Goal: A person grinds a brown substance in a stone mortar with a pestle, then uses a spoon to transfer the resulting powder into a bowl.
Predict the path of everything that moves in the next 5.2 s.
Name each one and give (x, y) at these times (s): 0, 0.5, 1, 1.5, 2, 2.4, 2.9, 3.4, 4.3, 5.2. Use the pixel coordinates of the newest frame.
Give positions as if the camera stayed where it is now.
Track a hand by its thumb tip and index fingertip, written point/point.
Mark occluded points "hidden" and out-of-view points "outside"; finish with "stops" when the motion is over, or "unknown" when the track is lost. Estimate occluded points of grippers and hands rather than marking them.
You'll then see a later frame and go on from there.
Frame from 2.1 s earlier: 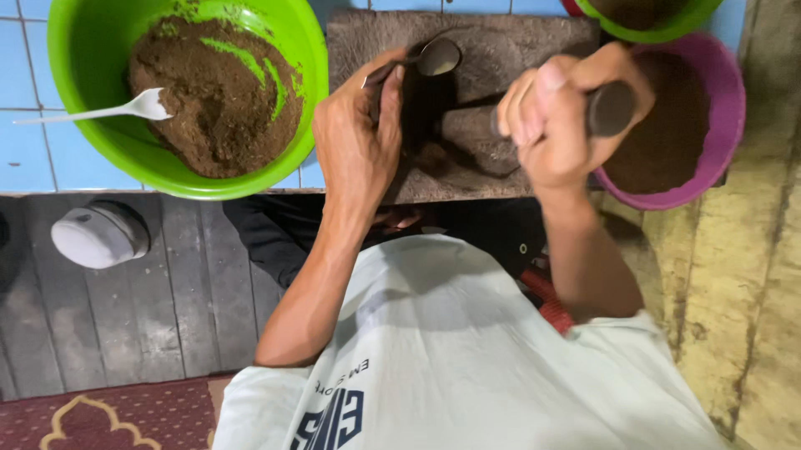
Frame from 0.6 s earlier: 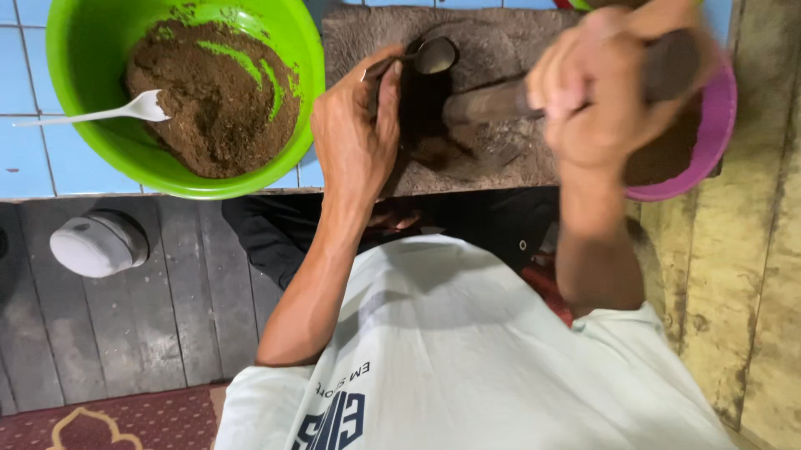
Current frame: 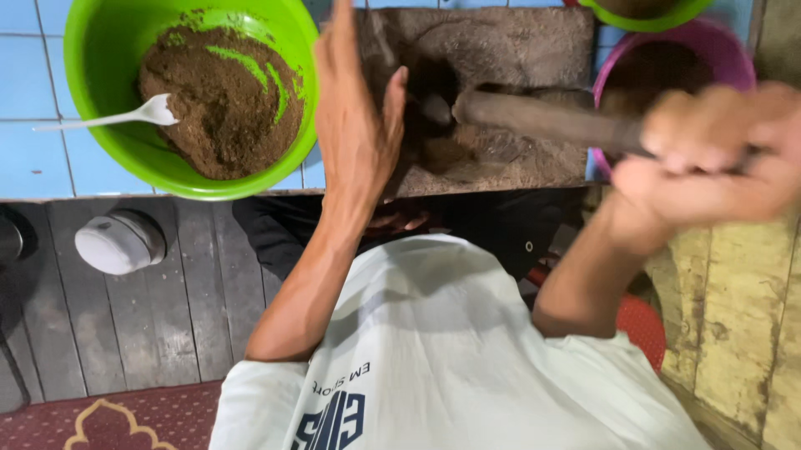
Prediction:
dark wooden pestle: (601, 130) (615, 173) (585, 180) (567, 188) (566, 191) (576, 188) (576, 178) (592, 181) (588, 178) (613, 166)
metal spoon: (407, 90) (390, 88) stops
left hand: (401, 75)/(352, 3) (493, 84)/(485, 112) (506, 73)/(477, 77) (487, 72)/(454, 96) (498, 95)/(461, 112) (500, 99)/(490, 118) (497, 88)/(453, 122) (499, 89)/(490, 104) (495, 87)/(475, 123) (439, 80)/(453, 43)
right hand: (789, 151)/(715, 155) outside/(754, 219) (722, 225)/(715, 240) (703, 233)/(682, 246) (708, 240)/(684, 253) (718, 239)/(697, 251) (721, 232)/(699, 243) (766, 241)/(736, 246) (742, 238)/(715, 237) (740, 202)/(719, 213)

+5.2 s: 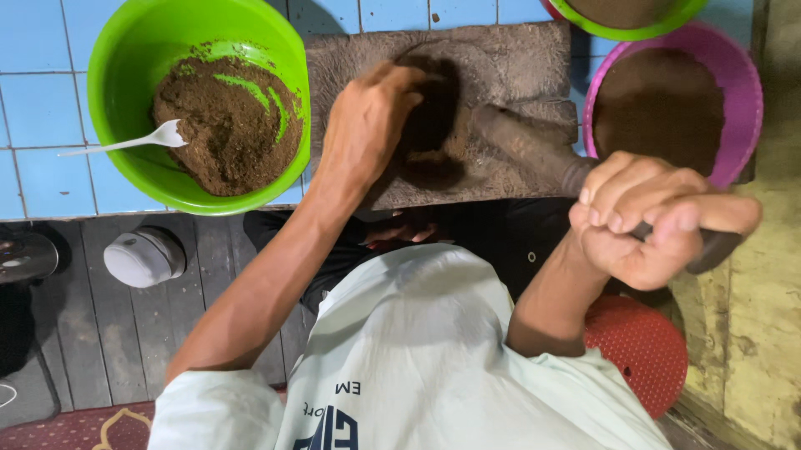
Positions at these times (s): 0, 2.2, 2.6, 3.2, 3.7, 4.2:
dark wooden pestle: (576, 174) (555, 160) (557, 159) (566, 161) (536, 209) (536, 209)
metal spoon: (380, 106) (380, 106) (380, 106) (380, 106) (474, 96) (420, 73)
right hand: (694, 206)/(676, 218) (596, 209)/(578, 205) (594, 208)/(575, 200) (598, 208)/(586, 198) (644, 140)/(640, 131) (427, 96)/(410, 49)

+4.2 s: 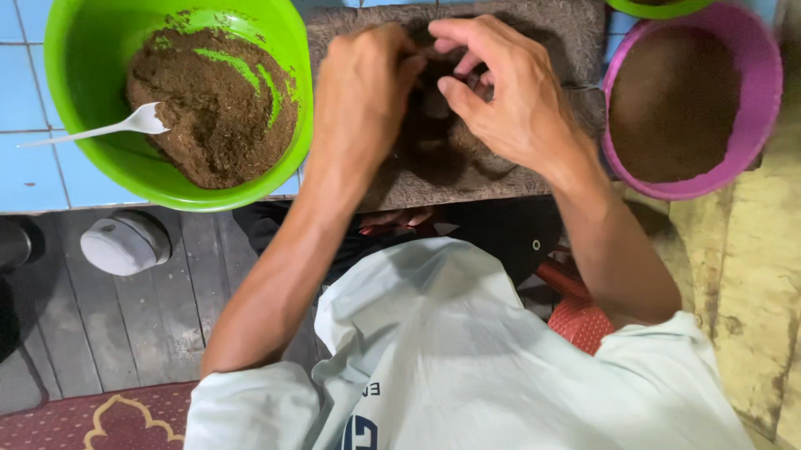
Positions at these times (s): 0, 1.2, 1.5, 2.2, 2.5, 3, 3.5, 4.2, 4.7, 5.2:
metal spoon: (428, 53) (507, 103) (498, 129) (495, 143) (503, 88) (496, 86) (493, 107) (491, 140) (513, 123) (528, 125)
left hand: (417, 68)/(412, 66) (420, 58)/(422, 70) (419, 53)/(420, 67) (420, 47)/(422, 68) (420, 48)/(424, 71) (420, 51)/(424, 70) (423, 51)/(425, 71) (423, 127)/(421, 135) (437, 105)/(440, 100) (476, 62)/(432, 105)
right hand: (448, 86)/(432, 30) (534, 102)/(543, 129) (528, 131)/(513, 139) (535, 148)/(524, 151) (520, 104)/(528, 100) (531, 85)/(518, 79) (521, 116)/(522, 108) (526, 138)/(499, 137) (563, 123)/(535, 128) (586, 128)/(556, 131)

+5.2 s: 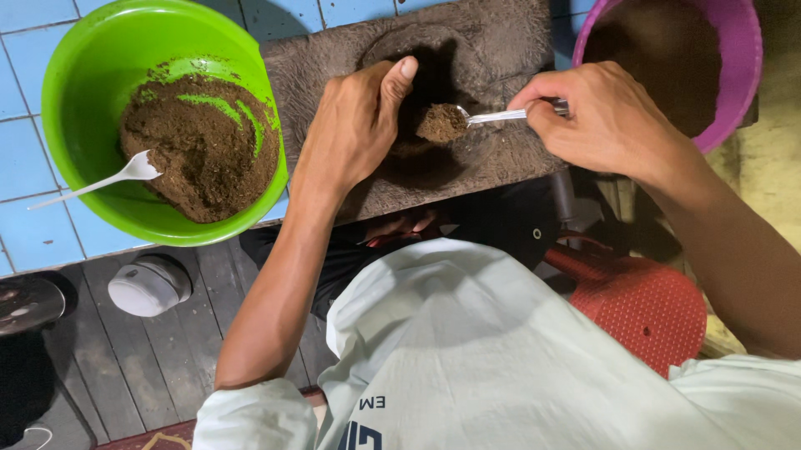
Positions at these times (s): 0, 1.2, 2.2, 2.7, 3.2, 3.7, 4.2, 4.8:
metal spoon: (494, 116) (696, 102) (681, 140) (743, 127) (554, 116) (447, 121) (432, 80) (448, 137)
left hand: (412, 67)/(382, 113) (637, 39)/(650, 48) (629, 86)/(631, 86) (659, 68)/(653, 70) (418, 40)/(432, 59) (361, 65)/(377, 62) (384, 98)/(385, 101) (392, 128)/(397, 123)
right hand: (541, 110)/(515, 118) (712, 128)/(704, 117) (701, 162)/(694, 150) (753, 151)/(748, 144) (602, 128)/(584, 118) (478, 119)/(471, 126) (467, 90)/(466, 84) (480, 123)/(466, 133)

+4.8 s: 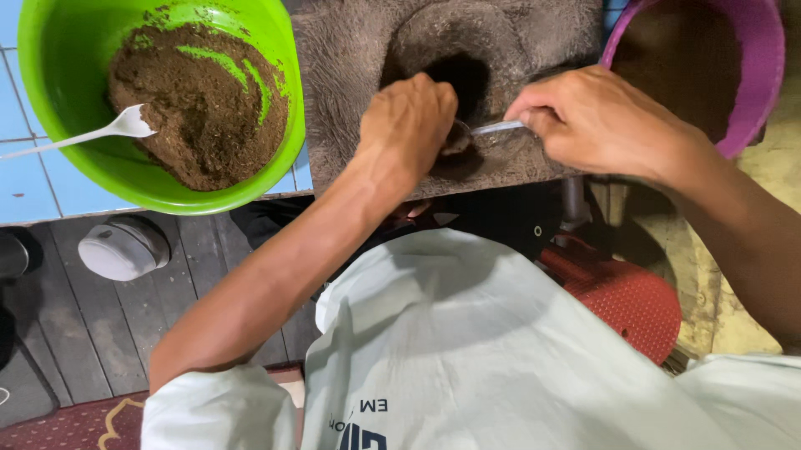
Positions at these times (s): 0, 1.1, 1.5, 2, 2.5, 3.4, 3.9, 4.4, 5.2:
metal spoon: (493, 127) (730, 126) (735, 99) (722, 102) (742, 107) (702, 126) (746, 130) (755, 129) (466, 135)
left hand: (425, 111)/(430, 106) (725, 35)/(737, 39) (650, 51)/(656, 44) (647, 51)/(655, 53) (655, 48)/(664, 58) (666, 40)/(673, 51) (658, 70)/(654, 73) (693, 74)/(701, 82) (422, 31)/(417, 65)
right hand: (532, 117)/(511, 125) (789, 136)/(763, 137) (752, 125)/(744, 110) (730, 132)/(735, 115) (747, 136)/(747, 120) (716, 155)/(709, 133) (743, 160)/(742, 146) (774, 163)/(769, 153) (496, 136)/(502, 154)

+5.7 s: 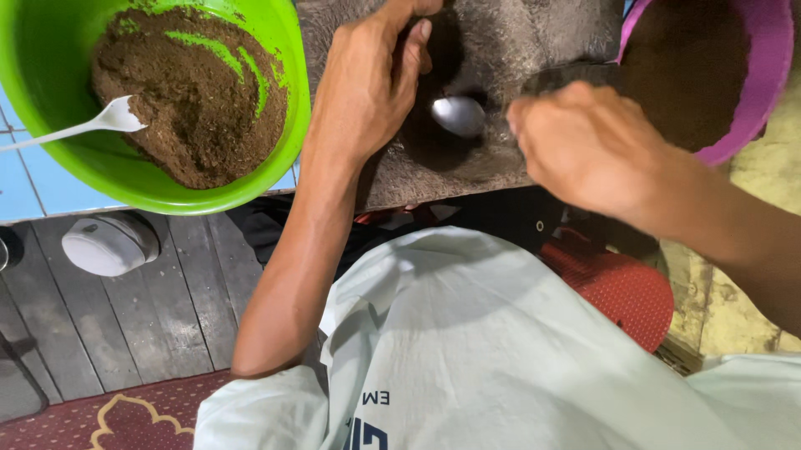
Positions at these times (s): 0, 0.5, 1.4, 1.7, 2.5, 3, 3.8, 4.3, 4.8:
metal spoon: (498, 124) (478, 135) (497, 93) (495, 112) (520, 116) (710, 119) (728, 151) (709, 104) (736, 39)
left hand: (422, 26)/(439, 10) (425, 25)/(442, 11) (448, 79)/(456, 66) (426, 112)/(433, 123) (468, 56)/(426, 78) outside/(745, 46) (643, 81)/(662, 64) (640, 57)/(647, 42) (656, 37)/(662, 21)
right hand: (523, 132)/(529, 154) (527, 136)/(522, 154) (533, 87)/(522, 87) (544, 121)/(508, 108) (567, 108)/(546, 116) (777, 132)/(742, 127) (752, 178)/(740, 169) (732, 130)/(722, 122) (742, 86)/(746, 67)

